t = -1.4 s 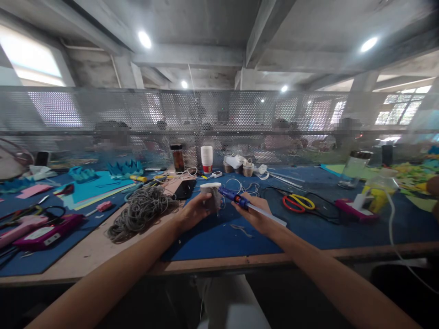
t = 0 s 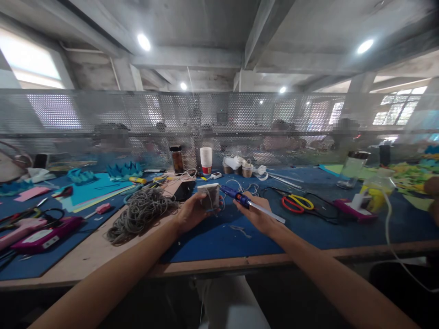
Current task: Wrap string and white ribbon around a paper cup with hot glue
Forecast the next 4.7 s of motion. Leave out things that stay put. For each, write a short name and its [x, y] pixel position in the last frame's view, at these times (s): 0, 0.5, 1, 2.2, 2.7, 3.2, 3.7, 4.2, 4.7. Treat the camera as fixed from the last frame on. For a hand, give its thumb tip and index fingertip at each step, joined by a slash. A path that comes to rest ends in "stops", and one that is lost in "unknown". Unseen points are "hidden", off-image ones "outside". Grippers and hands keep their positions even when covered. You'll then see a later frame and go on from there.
string-wrapped paper cup: [211, 197] [210, 197] [212, 198] [210, 197] [209, 193] [218, 182] [218, 185] [218, 188] [218, 189]
blue hot glue gun: [239, 197] [239, 198] [237, 200] [244, 198] [244, 217] [244, 222] stops
loose grey string: [220, 206] [220, 206] [220, 206] [221, 204] [220, 202] [223, 199] [226, 190] stops
left hand: [207, 195]/[217, 191] [207, 195]/[217, 191] [209, 197]/[218, 193] [209, 195]/[216, 192] [208, 193]/[213, 189] [221, 182]/[226, 177] [221, 185]/[224, 180] [219, 186]/[223, 182] [224, 189]/[224, 184]
right hand: [237, 202]/[240, 204] [235, 203]/[240, 205] [235, 205]/[239, 206] [243, 206]/[243, 199] [255, 220]/[247, 210] [221, 191]/[227, 187] [226, 186]/[227, 186] [228, 181]/[228, 184] [229, 181]/[230, 184]

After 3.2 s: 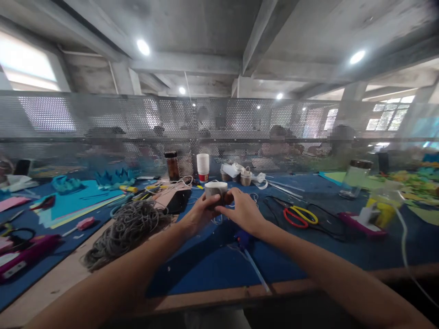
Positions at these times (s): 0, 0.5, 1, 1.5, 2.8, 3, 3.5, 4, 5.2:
string-wrapped paper cup: [216, 195] [216, 198] [215, 201] stops
loose grey string: [221, 215] [224, 203] [226, 200] stops
left hand: [219, 196]/[224, 190] [219, 198]/[222, 191] [217, 199]/[221, 193] [222, 203]/[222, 196] [222, 204]/[226, 197] [221, 204]/[226, 198] [220, 204]/[227, 199] [219, 203]/[227, 199] [216, 201]/[225, 198]
right hand: [219, 206]/[226, 200] [224, 199]/[225, 199] [226, 193]/[227, 197] [227, 193]/[229, 197] stops

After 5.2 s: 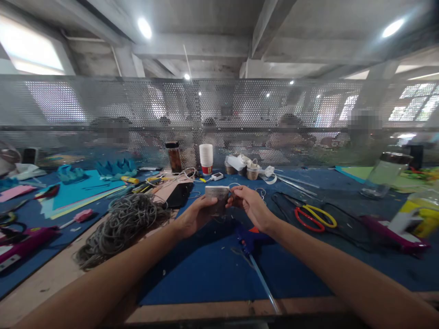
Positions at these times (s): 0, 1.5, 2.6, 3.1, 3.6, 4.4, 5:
string-wrapped paper cup: [217, 200] [207, 192] [207, 180] [211, 180] [213, 183] stops
blue hot glue gun: [249, 239] [249, 239] [249, 239] [259, 193] [245, 187] [241, 193] [240, 194]
loose grey string: [231, 198] [224, 196] [215, 204] [216, 207] stops
left hand: [217, 199]/[228, 196] [206, 192]/[216, 191] [206, 179]/[215, 180] [210, 180]/[219, 179] [212, 183]/[220, 181] stops
right hand: [234, 191]/[232, 192] [239, 199]/[235, 199] [270, 237]/[249, 227] [257, 197]/[255, 195] [236, 188]/[237, 193] [233, 193]/[236, 195] [234, 197]/[235, 196]

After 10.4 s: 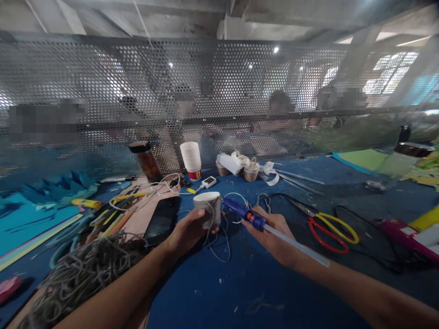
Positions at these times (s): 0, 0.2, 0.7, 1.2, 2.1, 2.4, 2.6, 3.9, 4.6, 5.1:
blue hot glue gun: [248, 215] [248, 217] [250, 200] [243, 206] stops
loose grey string: [221, 243] [221, 243] [220, 243] [220, 245] [225, 230] stops
right hand: [247, 222]/[251, 225] [246, 225]/[248, 227] [257, 206]/[255, 194] [244, 210]/[242, 207] [226, 202]/[228, 204] stops

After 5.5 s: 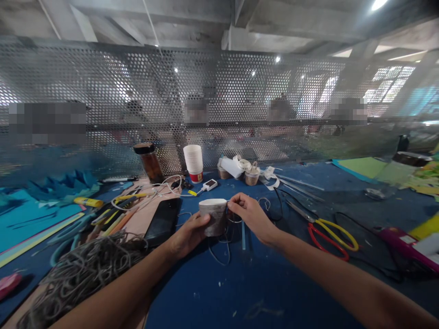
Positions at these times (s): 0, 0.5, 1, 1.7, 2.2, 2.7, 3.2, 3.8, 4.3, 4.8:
blue hot glue gun: [244, 209] [244, 209] [244, 209] [248, 206] [254, 207] [249, 219] [244, 221] stops
loose grey string: [227, 233] [227, 233] [221, 245] stops
left hand: [211, 217]/[223, 210] [211, 216]/[223, 210] [206, 207]/[218, 204] [206, 209]/[218, 205] [205, 209]/[218, 206] [216, 218]/[221, 208] stops
right hand: [227, 203]/[230, 207] [228, 202]/[229, 206] [246, 202]/[244, 200] [260, 212]/[256, 204] [249, 217]/[249, 218] [243, 228]/[245, 222] [244, 231]/[245, 224] [245, 231]/[245, 225] [247, 230]/[247, 224] [249, 228]/[248, 225]

